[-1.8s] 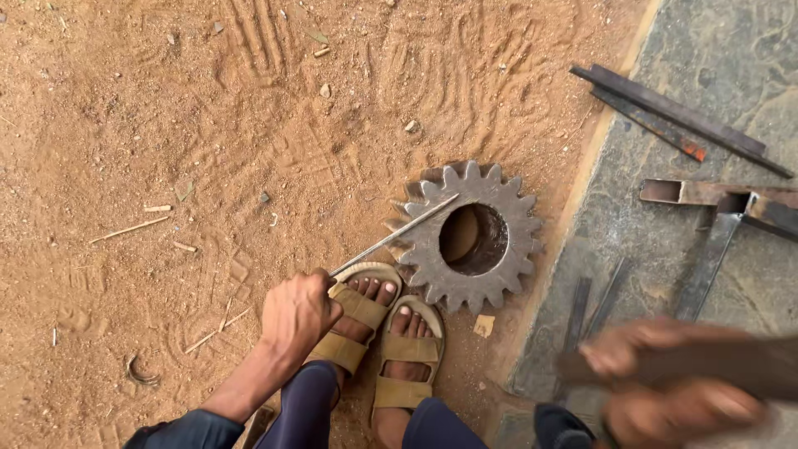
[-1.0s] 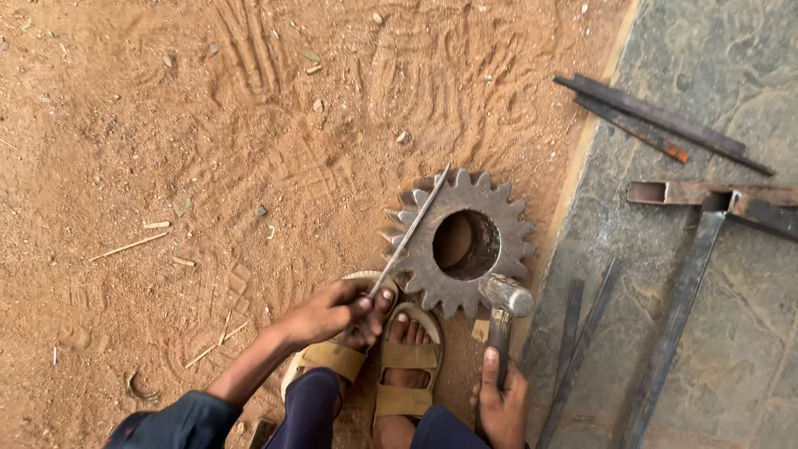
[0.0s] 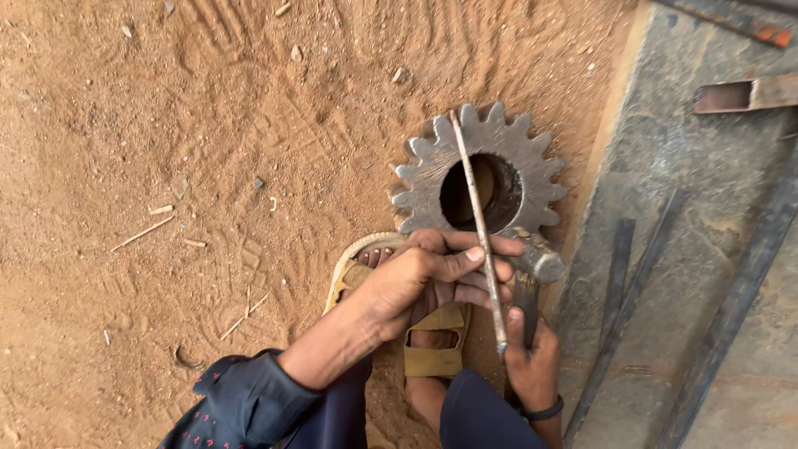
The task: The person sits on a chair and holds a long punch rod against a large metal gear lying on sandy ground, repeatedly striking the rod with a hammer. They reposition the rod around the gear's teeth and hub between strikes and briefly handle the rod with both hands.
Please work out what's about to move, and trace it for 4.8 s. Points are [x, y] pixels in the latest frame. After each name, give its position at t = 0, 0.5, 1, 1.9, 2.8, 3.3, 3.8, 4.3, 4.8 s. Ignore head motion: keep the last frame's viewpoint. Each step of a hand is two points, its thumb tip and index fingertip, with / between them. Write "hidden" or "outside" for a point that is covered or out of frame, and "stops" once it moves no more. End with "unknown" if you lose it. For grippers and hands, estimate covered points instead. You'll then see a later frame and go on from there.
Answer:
long thin metal rod: [480, 228] [498, 228] [497, 230] [454, 195] [472, 207] [498, 202] stops
hammer with wooden handle: [526, 297] [535, 298] [534, 300] [529, 303] [532, 307] [531, 307] [531, 299] [510, 272] [519, 271]
left hand: [480, 250]/[515, 249] [497, 250]/[530, 253] [496, 252]/[527, 257] [439, 285]/[430, 276] [400, 297]/[405, 289] [417, 277]/[408, 277] [404, 268]/[400, 267] [408, 263]/[403, 260] [404, 275]/[400, 270]
right hand: [516, 313]/[508, 327] [517, 318]/[508, 326] [516, 319]/[509, 332] [515, 319]/[509, 342] [519, 325]/[512, 344] [518, 325]/[513, 346] [518, 325]/[516, 340] [509, 303]/[513, 312] [516, 302]/[524, 315]

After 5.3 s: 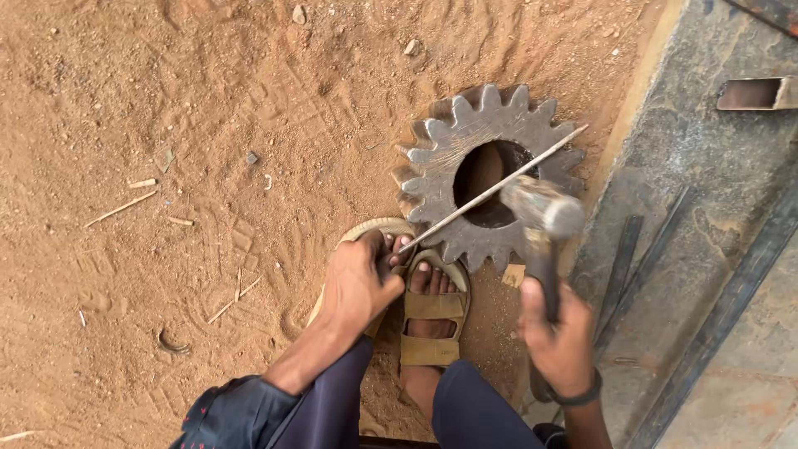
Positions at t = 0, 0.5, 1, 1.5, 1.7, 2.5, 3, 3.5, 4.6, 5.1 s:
long thin metal rod: [491, 191] [475, 200] [456, 194] [457, 205] [452, 214] [439, 221] [476, 192] [537, 223] [549, 233] [541, 234]
hammer with wooden handle: [540, 258] [569, 273] [579, 266] [585, 274] [564, 269] [549, 287] [520, 294] [519, 282] stops
left hand: [397, 260]/[386, 254] [369, 276]/[368, 264] [362, 285]/[357, 273] [347, 287]/[343, 267] [335, 291]/[337, 269] [328, 299]/[331, 271] [421, 307]/[429, 324] [545, 317]/[563, 359] [558, 321]/[567, 378] [548, 328]/[563, 377]
right hand: [527, 287]/[527, 303] [548, 288]/[541, 309] [557, 292]/[546, 309] [557, 302]/[548, 317] [538, 285]/[536, 299] [534, 316]/[526, 332] [505, 316]/[500, 332] [599, 365]/[608, 350] [571, 374]/[585, 377] [566, 371]/[579, 369]

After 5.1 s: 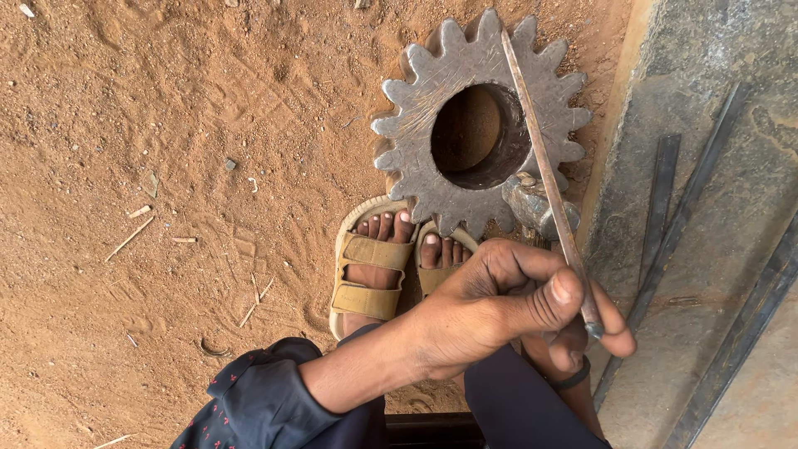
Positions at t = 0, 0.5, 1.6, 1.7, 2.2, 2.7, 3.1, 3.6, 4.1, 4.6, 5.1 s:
long thin metal rod: [547, 177] [529, 183] [476, 165] [457, 157] [458, 117] [458, 126] [417, 155] [426, 157] [427, 155] [413, 179] [415, 185]
hammer with wooden handle: [539, 228] [533, 237] [535, 256] [535, 254] [537, 251] [538, 250] [554, 243] [744, 245] [591, 152] [512, 173] [557, 180]
left hand: [567, 285]/[594, 335] [545, 301]/[566, 342] [441, 316]/[440, 324] [405, 298]/[402, 307] [394, 218]/[412, 233] [391, 226]/[400, 227] [358, 243]/[363, 247] [371, 245]/[368, 244] [375, 242]/[370, 249] [369, 253]/[363, 252] [361, 270]/[357, 272]
right hand: [602, 323]/[613, 323] [487, 270]/[485, 255] [515, 276]/[517, 292] [515, 276]/[518, 292] [519, 271]/[520, 291] [520, 272]/[521, 289] [537, 272]/[540, 285] [687, 305]/[653, 291] [596, 215]/[596, 229] [515, 213]/[525, 217] [522, 223]/[543, 232]

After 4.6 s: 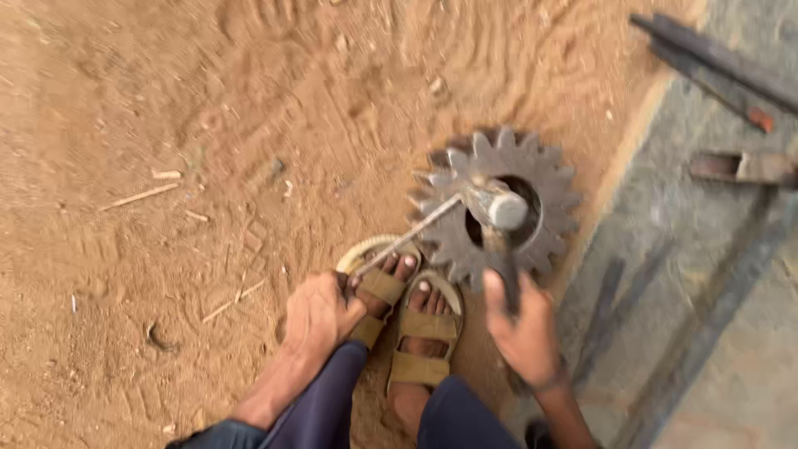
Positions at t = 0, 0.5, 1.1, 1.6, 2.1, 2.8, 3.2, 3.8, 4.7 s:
long thin metal rod: [411, 233] [410, 239] [405, 248] [396, 253] [402, 251] [486, 254] [517, 266] [449, 205] [442, 213]
hammer with wooden handle: [497, 253] [536, 267] [705, 364] [626, 413] [536, 302] [513, 322] [516, 310] [509, 322] [491, 256]
left hand: [352, 287]/[345, 286] [338, 302]/[332, 303] [331, 313]/[327, 319] [322, 323]/[321, 325] [332, 308]/[329, 309] [479, 297]/[489, 310] [522, 297]/[534, 317] [403, 281]/[396, 289] [378, 268]/[365, 275]
right hand: [494, 286]/[498, 292] [503, 295]/[513, 308] [549, 317]/[548, 324] [659, 402]/[649, 420] [528, 332]/[513, 348] [500, 342]/[487, 360] [495, 352]/[487, 343] [494, 346]/[485, 361] [497, 298]/[502, 301]

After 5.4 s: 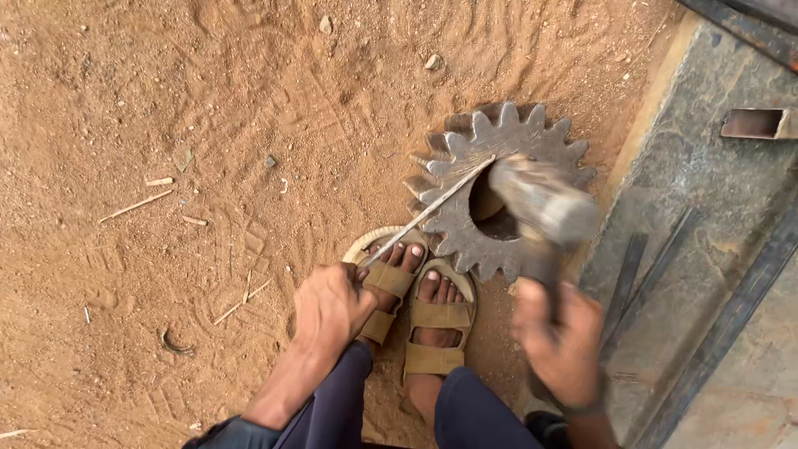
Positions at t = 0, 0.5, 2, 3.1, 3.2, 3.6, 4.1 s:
long thin metal rod: [426, 212] [418, 220] [493, 228] [532, 238] stops
hammer with wooden handle: [539, 256] [528, 241] [515, 311] [523, 318] stops
left hand: [355, 284]/[354, 284] [349, 290]/[346, 293] [489, 253]/[499, 265] [529, 241]/[547, 258] stops
right hand: [534, 299]/[530, 310] [526, 286]/[523, 300] [499, 330]/[494, 343] [498, 337]/[495, 339] [498, 338]/[495, 338] [499, 337]/[495, 334] [497, 337]/[494, 344]

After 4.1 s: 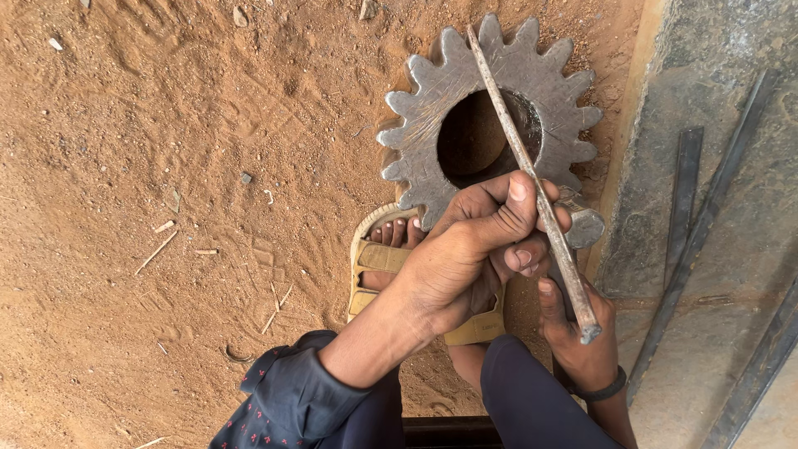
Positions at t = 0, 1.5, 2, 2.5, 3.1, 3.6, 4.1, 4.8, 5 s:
long thin metal rod: [529, 177] [453, 112] [414, 63] [470, 160] [527, 195] [551, 201] [559, 200] [553, 204] [552, 206]
hammer with wooden handle: [570, 252] [544, 236] [536, 215] [537, 232] [551, 244] [555, 254] [563, 250] stops
left hand: [523, 183]/[557, 199] [467, 171]/[476, 167] [432, 80]/[467, 101] [462, 204]/[482, 204] [527, 230]/[557, 224] [550, 229]/[578, 220] [553, 220]/[575, 224] [550, 225]/[564, 230] [546, 226]/[562, 230]
right hand: [539, 284]/[542, 290] [530, 260]/[536, 270] [522, 235]/[526, 245] [524, 255]/[532, 277] [532, 278]/[537, 271] [536, 281]/[538, 271] [535, 283]/[540, 274] stops

